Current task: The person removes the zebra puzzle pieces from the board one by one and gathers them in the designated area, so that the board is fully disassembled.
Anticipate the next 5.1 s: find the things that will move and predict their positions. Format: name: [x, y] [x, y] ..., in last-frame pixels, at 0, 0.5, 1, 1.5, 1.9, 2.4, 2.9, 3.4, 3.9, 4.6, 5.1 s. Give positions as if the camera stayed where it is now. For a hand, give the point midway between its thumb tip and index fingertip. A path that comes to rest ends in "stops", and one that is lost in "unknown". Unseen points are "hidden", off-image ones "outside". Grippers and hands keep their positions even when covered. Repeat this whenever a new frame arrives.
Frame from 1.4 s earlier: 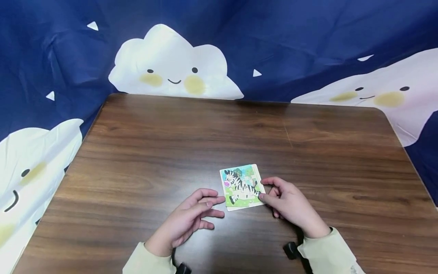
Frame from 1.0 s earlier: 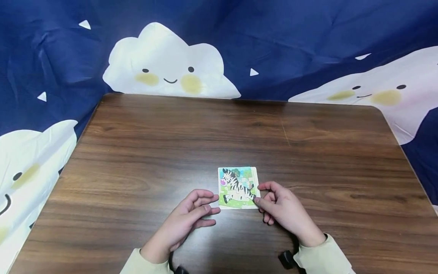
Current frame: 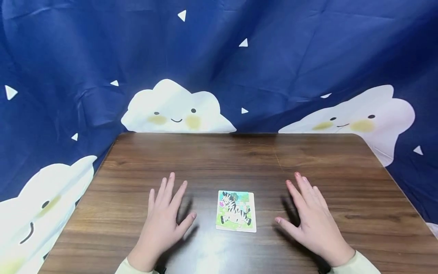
left hand: [196, 199] [199, 199] [203, 199] [209, 198] [216, 202] [223, 203] [222, 202] [222, 202] [224, 201] [224, 201] [223, 204]
right hand: [288, 201] [282, 201] [275, 198] [264, 193] [253, 191] [243, 195] [234, 195] [230, 196] stops

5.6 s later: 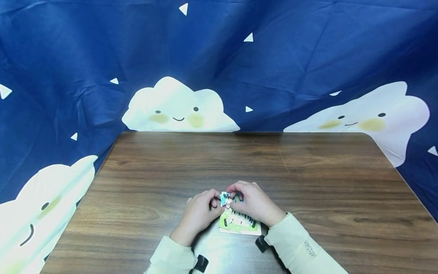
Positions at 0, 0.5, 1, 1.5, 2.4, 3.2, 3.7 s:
turquoise zebra-head corner puzzle piece: [227, 199] [251, 188] [274, 181] [299, 176] [311, 173] stops
right hand: [233, 198] [259, 187] [282, 180] [306, 176] [318, 171] [296, 167] [279, 171]

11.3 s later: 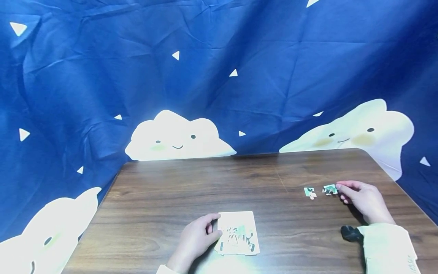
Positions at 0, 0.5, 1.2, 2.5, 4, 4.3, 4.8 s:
light green corner puzzle piece: [242, 230] [242, 230] [242, 230] [238, 229] [276, 201] [301, 189] [335, 184]
right hand: [342, 184] [343, 182] [315, 179] [245, 229] [284, 200] [308, 190] [344, 184]

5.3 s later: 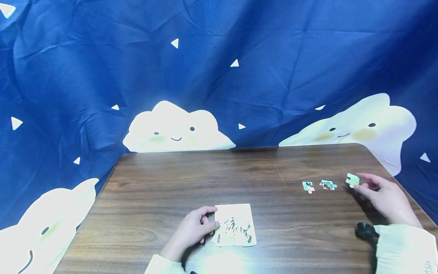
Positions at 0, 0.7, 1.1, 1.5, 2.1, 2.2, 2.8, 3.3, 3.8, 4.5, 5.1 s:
light green corner puzzle piece: [352, 180] [348, 186] [345, 189] stops
left hand: [224, 216] [223, 216] [223, 216] [220, 221] [223, 222] [223, 222] [224, 221] [224, 221] [223, 223] [223, 222] [227, 228]
right hand: [361, 179] [355, 187] [352, 180] [327, 175] [281, 188] [272, 192] [242, 214] [233, 221] [233, 223] [232, 218] [237, 214]

